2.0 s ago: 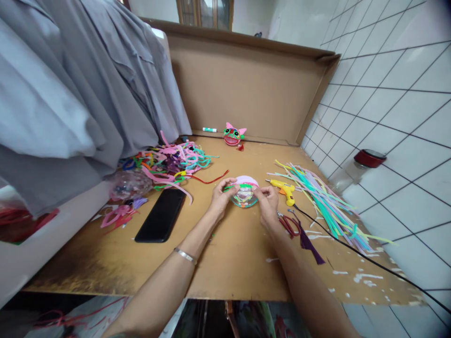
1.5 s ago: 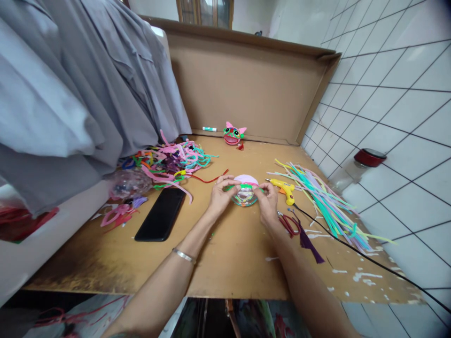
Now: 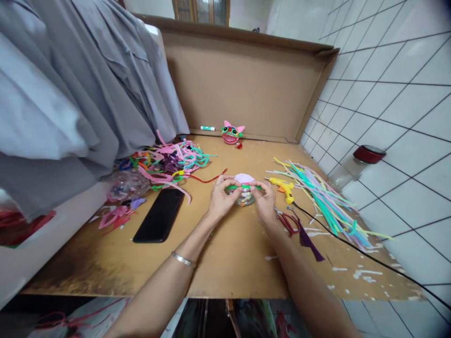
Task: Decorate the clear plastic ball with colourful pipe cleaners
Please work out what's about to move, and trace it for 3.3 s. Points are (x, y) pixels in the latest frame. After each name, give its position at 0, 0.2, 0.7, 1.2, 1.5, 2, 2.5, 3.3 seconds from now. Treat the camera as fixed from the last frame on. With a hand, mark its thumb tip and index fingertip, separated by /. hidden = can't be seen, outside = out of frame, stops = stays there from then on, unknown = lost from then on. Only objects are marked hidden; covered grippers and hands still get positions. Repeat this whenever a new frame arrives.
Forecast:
left hand: (241, 189)/(240, 187) (240, 189)/(240, 187) (236, 191)/(233, 184) (236, 192)/(236, 181) (232, 193)/(236, 184) (232, 192)/(237, 182) (238, 190)/(238, 182) (236, 188)/(238, 185)
right hand: (252, 187)/(249, 185) (251, 187)/(249, 186) (249, 189)/(246, 188) (247, 190)/(244, 189) (245, 191)/(241, 191) (246, 190)/(244, 186) (246, 189)/(249, 179) (250, 186)/(252, 182)

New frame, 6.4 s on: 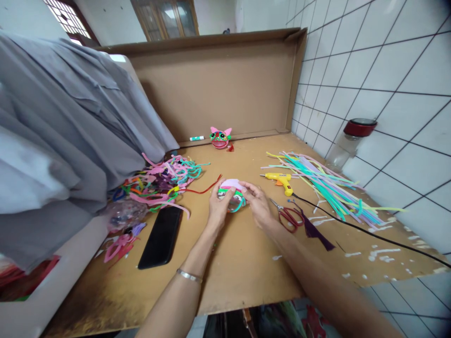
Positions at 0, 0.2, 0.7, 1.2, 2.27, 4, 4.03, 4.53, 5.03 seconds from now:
green pipe cleaner: (232, 193) (228, 192) (222, 190) (222, 189) (225, 191) (230, 188) stops
left hand: (234, 188)/(225, 180) (231, 187)/(222, 180) (223, 185)/(216, 180) (224, 185)/(216, 179) (227, 187)/(220, 180) (217, 184)/(221, 179) stops
right hand: (242, 189)/(238, 184) (241, 189)/(237, 185) (245, 194)/(244, 200) (233, 207)/(234, 206) (238, 194)/(238, 199) (242, 195)/(243, 198) (242, 195)/(243, 198) (242, 195)/(244, 197) (247, 195)/(247, 188)

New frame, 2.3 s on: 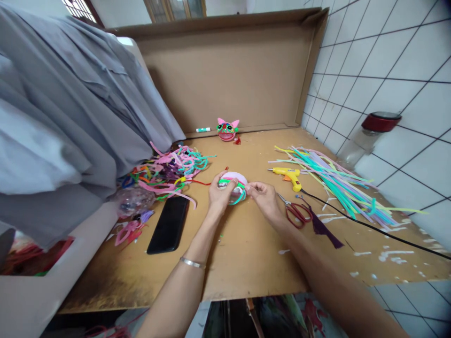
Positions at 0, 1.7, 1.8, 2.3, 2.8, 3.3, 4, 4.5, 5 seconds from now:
clear plastic ball with pink covering: (234, 189) (237, 187) (237, 187) (237, 186) (240, 187) (242, 188) (242, 188) (241, 188) (244, 188)
green pipe cleaner: (233, 184) (238, 181) (238, 181) (238, 181) (240, 181) (243, 182) (242, 182) (241, 182) (244, 185)
left hand: (235, 180)/(227, 173) (225, 176)/(229, 172) stops
right hand: (247, 187)/(246, 192) (250, 188)/(250, 191) (250, 189)/(251, 191) (250, 188)/(251, 190) (255, 189)/(255, 181) (261, 192)/(253, 187) (260, 191)/(252, 189) (257, 189)/(251, 189) (246, 185)/(258, 191)

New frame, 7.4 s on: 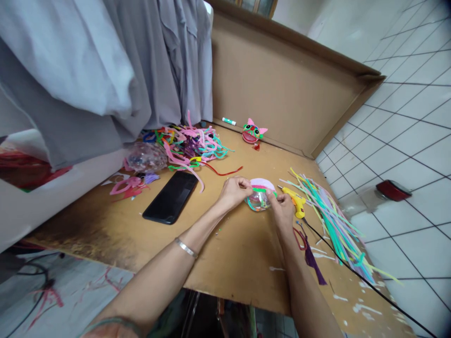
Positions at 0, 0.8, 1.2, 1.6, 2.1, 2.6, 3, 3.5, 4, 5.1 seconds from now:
clear plastic ball with pink covering: (260, 194) (263, 196) (264, 195) (263, 196) (270, 195) stops
left hand: (250, 191)/(251, 191) (256, 188)/(253, 189) (254, 185)/(253, 188) (254, 187)/(251, 193) (252, 184)/(248, 192) (251, 180)/(251, 185) (259, 186)/(256, 191) (264, 192)/(261, 191) stops
right hand: (268, 190)/(275, 200) (271, 190)/(278, 200) (269, 191)/(277, 200) (269, 191)/(276, 199) (281, 188)/(276, 201) (282, 190)/(276, 196) (265, 196)/(263, 190) (269, 195)/(264, 194) (269, 195)/(264, 195) (264, 197)/(259, 196)

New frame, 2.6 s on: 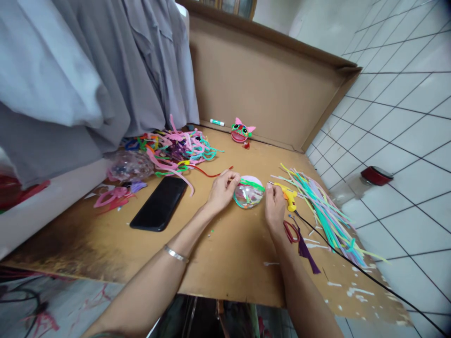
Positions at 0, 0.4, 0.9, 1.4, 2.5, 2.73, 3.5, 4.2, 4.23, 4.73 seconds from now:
green pipe cleaner: (252, 184) (250, 189) (253, 188) (253, 188) (252, 191) (250, 192) (249, 186) (241, 184) stops
left hand: (239, 178)/(239, 183) (247, 184)/(246, 189) (252, 189)/(250, 189) (252, 189)/(249, 191) (252, 190)/(249, 189) (252, 191)/(248, 191) (241, 181)/(237, 183) (232, 173)/(227, 176) (232, 173)/(226, 175) (225, 173)/(222, 174)
right hand: (270, 185)/(266, 192) (253, 193)/(251, 187) (257, 191)/(252, 191) (257, 192)/(252, 192) (253, 194)/(248, 194) (251, 195)/(247, 194) (259, 191)/(257, 198) (250, 194)/(246, 203) (251, 193)/(246, 202) (257, 190)/(254, 199)

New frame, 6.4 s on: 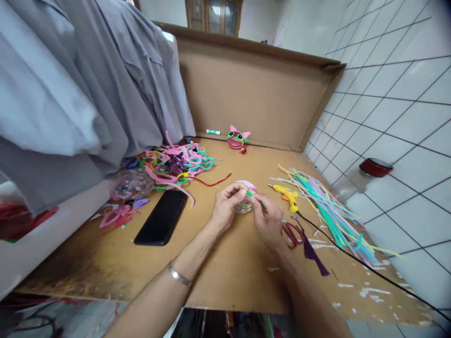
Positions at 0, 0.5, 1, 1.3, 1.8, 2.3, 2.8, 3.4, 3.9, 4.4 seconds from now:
green pipe cleaner: (255, 197) (255, 195) (256, 195) (256, 195) (247, 190) (244, 190) (240, 195) (232, 188) (233, 186) (239, 184)
left hand: (248, 192)/(246, 193) (246, 193)/(247, 189) (247, 196)/(249, 186) (251, 195)/(252, 193) (235, 181)/(232, 183) (235, 180)/(230, 184) (234, 179)/(231, 186) (217, 171)/(213, 177) (215, 170)/(212, 177) (220, 174)/(215, 178)
right hand: (253, 200)/(246, 199) (254, 198)/(250, 199) (255, 197)/(250, 198) (254, 198)/(249, 199) (250, 200)/(250, 188) (252, 199)/(247, 200) (248, 201)/(243, 206) (249, 201)/(243, 205) (252, 200)/(244, 196) (262, 193)/(262, 200)

